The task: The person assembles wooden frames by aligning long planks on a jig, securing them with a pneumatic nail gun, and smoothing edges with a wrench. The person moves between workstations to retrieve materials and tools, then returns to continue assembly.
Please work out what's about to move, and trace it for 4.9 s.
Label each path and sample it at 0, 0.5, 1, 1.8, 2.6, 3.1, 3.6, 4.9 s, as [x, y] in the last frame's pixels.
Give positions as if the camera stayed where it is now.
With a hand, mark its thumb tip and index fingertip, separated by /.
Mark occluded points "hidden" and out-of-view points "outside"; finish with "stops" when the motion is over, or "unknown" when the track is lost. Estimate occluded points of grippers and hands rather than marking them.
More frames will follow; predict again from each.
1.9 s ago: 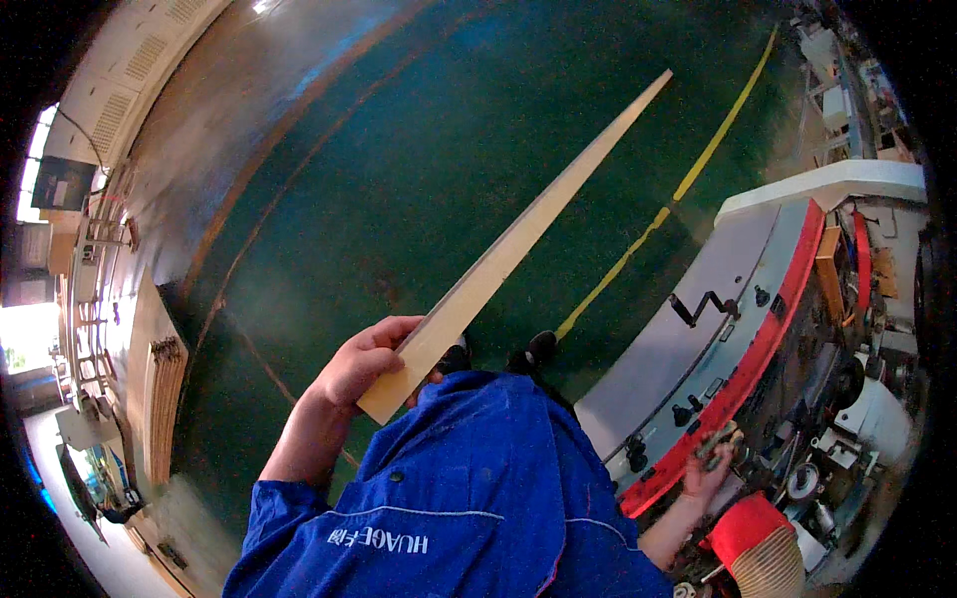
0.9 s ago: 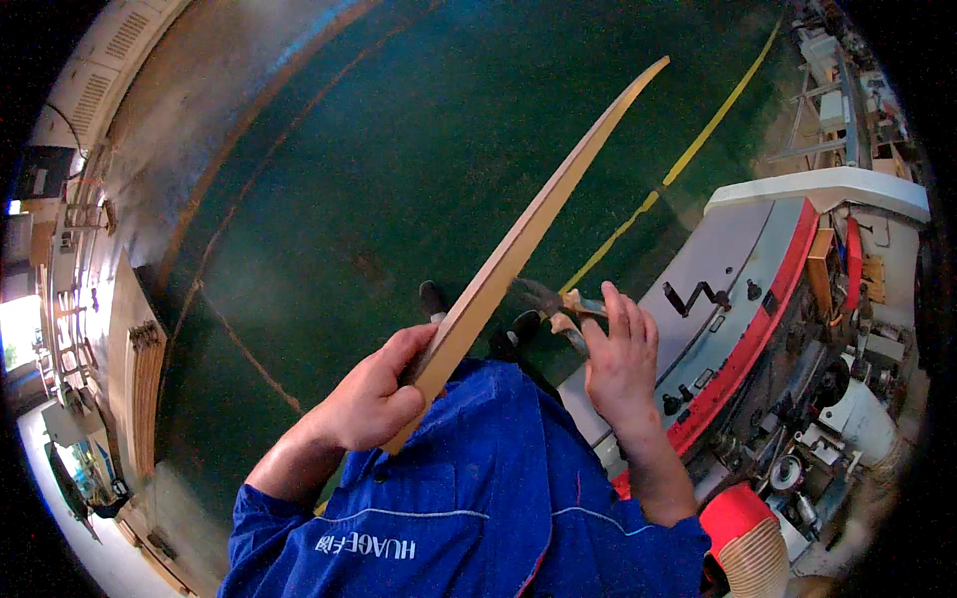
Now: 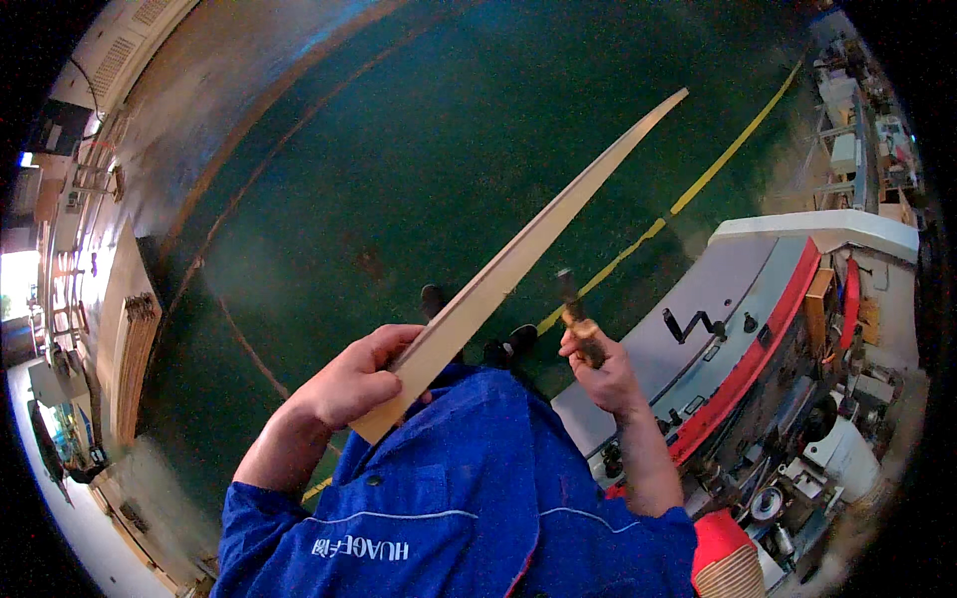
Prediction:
long wooden plank: [529, 245] [527, 243] [546, 213] [412, 323] [188, 250] [112, 177] [79, 182] [61, 184]
metal pliers: [579, 321] [548, 318] [683, 375] hidden hidden hidden hidden hidden
left hand: [396, 386]/[429, 334] [384, 382]/[418, 330] [361, 362]/[371, 332] [275, 488]/[268, 489] [155, 371]/[141, 359] [125, 300]/[118, 298] [93, 233]/[94, 230] [71, 233]/[72, 234]
right hand: [572, 362]/[568, 348] [559, 367]/[555, 337] [662, 394]/[675, 389] [503, 214]/[490, 222] [288, 69]/[293, 70] [132, 82]/[136, 85] [70, 132]/[73, 137] [55, 151]/[56, 155]

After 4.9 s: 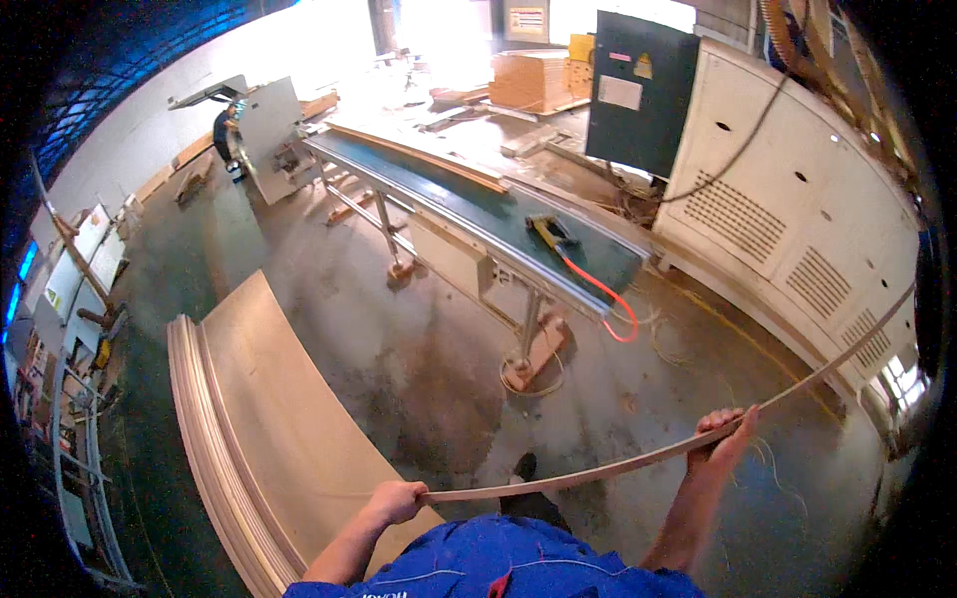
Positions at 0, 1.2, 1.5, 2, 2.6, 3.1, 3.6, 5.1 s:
long wooden plank: [606, 471] [505, 211] [470, 171] [454, 150] [449, 142] [440, 162] [494, 139] [448, 160]
yellow pneumatic nail gun: [549, 232] [549, 232] [549, 232] [549, 232] [549, 232] [549, 232] [543, 227] [506, 169]
left hand: [426, 503]/[426, 498] [468, 192]/[477, 189] [522, 121]/[526, 127] [501, 116]/[502, 123] [490, 118]/[492, 126] [477, 124]/[486, 145] [490, 143]/[491, 140] [504, 162]/[506, 156]
right hand: [756, 407]/[736, 412] [465, 206]/[469, 210] [411, 207]/[412, 207] [420, 173]/[428, 178] [445, 153]/[450, 158] [458, 193]/[468, 194] [533, 236]/[540, 236] [494, 174]/[511, 162]

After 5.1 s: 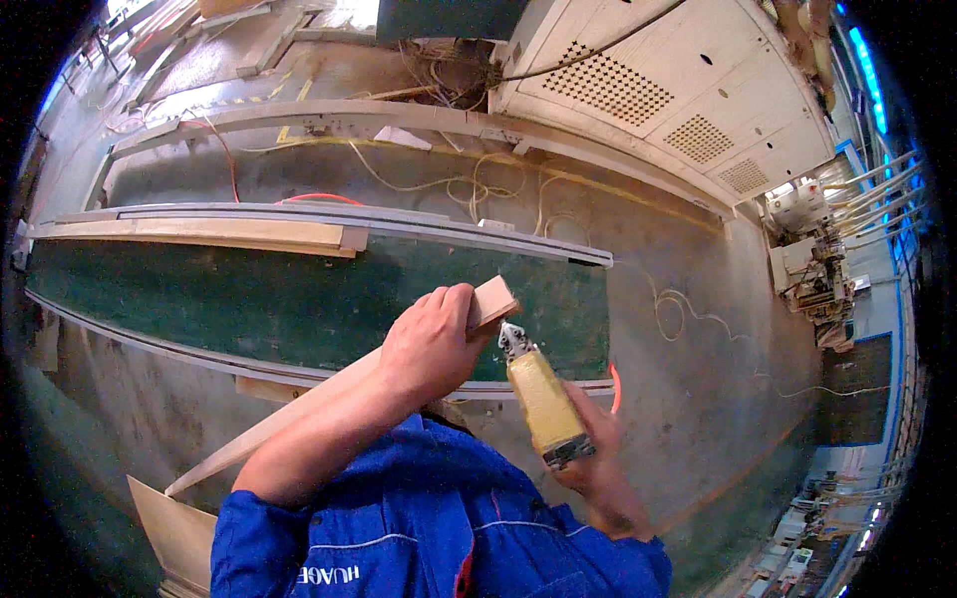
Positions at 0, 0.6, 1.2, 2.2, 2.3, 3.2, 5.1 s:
long wooden plank: [336, 389] [332, 391] [264, 434] [257, 461] [236, 470] outside outside
yellow pneumatic nail gun: [544, 398] [537, 401] [550, 314] [455, 421] [455, 421] hidden hidden
left hand: [483, 330]/[468, 299] [478, 331]/[469, 298] [494, 350]/[468, 337] [264, 470]/[225, 430] [249, 462]/[222, 441] unknown
right hand: [534, 434]/[554, 382] [528, 428]/[545, 381] [553, 342]/[568, 316] [607, 283]/[545, 242] [686, 301]/[594, 181] [169, 462]/[189, 468] outside

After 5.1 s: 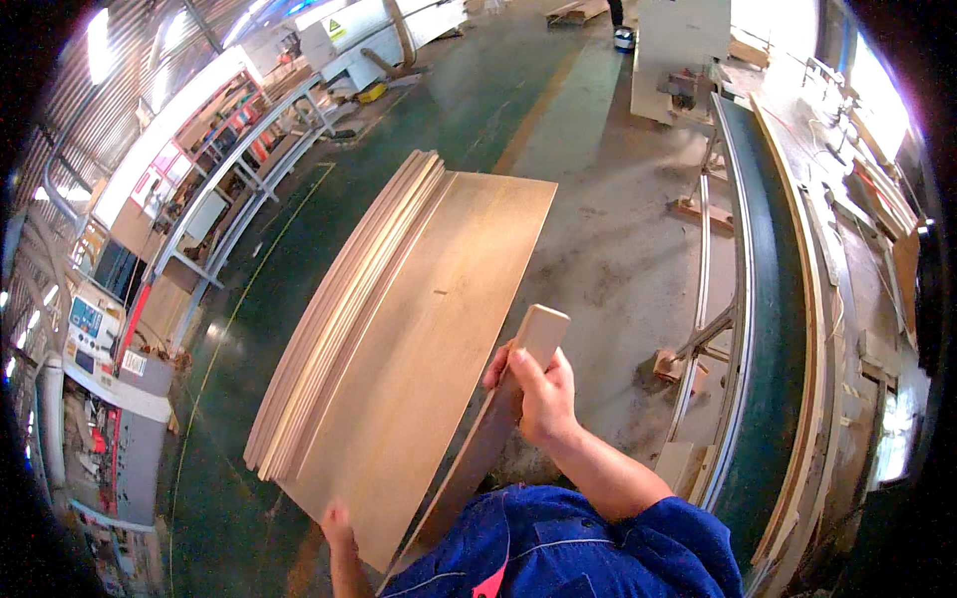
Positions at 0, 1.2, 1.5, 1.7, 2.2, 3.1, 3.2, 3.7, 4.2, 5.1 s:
long wooden plank: [471, 463] [466, 519] [469, 503] [461, 464] [479, 453] [464, 307] [466, 304] [503, 235] [490, 202] [442, 134]
left hand: [342, 512]/[348, 509] [488, 438]/[480, 419] [471, 537]/[479, 493] [490, 498]/[455, 474] [494, 480]/[450, 466] [459, 430]/[442, 424] [457, 432]/[446, 432] [501, 269]/[488, 265] [487, 214]/[478, 210] [471, 113]/[467, 111]
right hand: [505, 357]/[497, 358] [480, 482]/[457, 455] [509, 465]/[462, 450] [510, 451]/[497, 401] [509, 403]/[522, 394] [482, 156]/[497, 170] [493, 135]/[501, 147] [570, 96]/[566, 91] [571, 119]/[557, 107] [542, 68]/[535, 68]

